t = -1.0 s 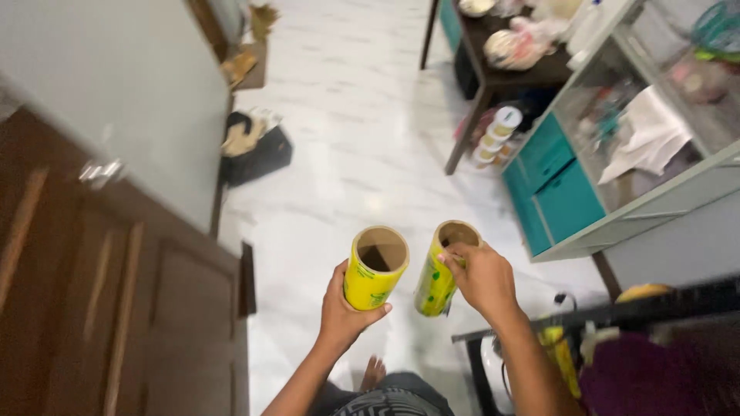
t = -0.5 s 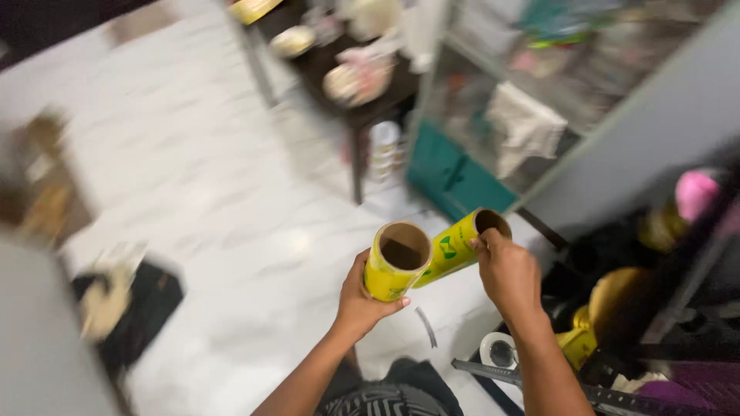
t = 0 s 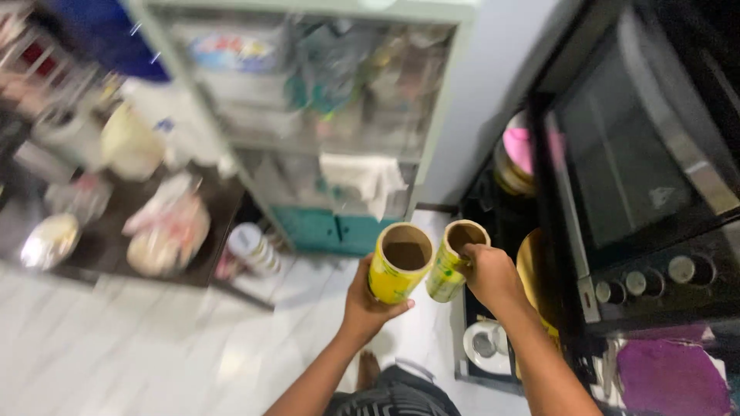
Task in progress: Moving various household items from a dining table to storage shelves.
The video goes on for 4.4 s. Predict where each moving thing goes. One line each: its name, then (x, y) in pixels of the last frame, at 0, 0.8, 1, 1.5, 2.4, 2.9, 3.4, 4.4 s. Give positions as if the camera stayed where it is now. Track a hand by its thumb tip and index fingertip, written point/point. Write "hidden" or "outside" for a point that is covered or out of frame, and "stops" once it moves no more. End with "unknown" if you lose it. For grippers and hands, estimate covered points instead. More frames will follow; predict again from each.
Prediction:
yellow cling wrap roll: (454, 261) (544, 21) (564, 8) (600, 41) (596, 50) outside hidden hidden
yellow cling wrap roll: (399, 263) (477, 117) (488, 97) (492, 90) (491, 87) (507, 54) (556, 14) outside
left hand: (413, 304)/(384, 257) (483, 157)/(466, 124) (494, 137)/(479, 105) (498, 125)/(481, 98) (496, 122)/(478, 96) (502, 117)/(484, 80) (492, 120)/(473, 95) (488, 113)/(474, 94)
right hand: (460, 268)/(462, 253) (538, 52)/(541, 39) (554, 32)/(557, 22) (582, 42)/(586, 40) (587, 40)/(602, 32) (504, 69)/(518, 50) (568, 20)/(576, 3) (540, 32)/(568, 8)

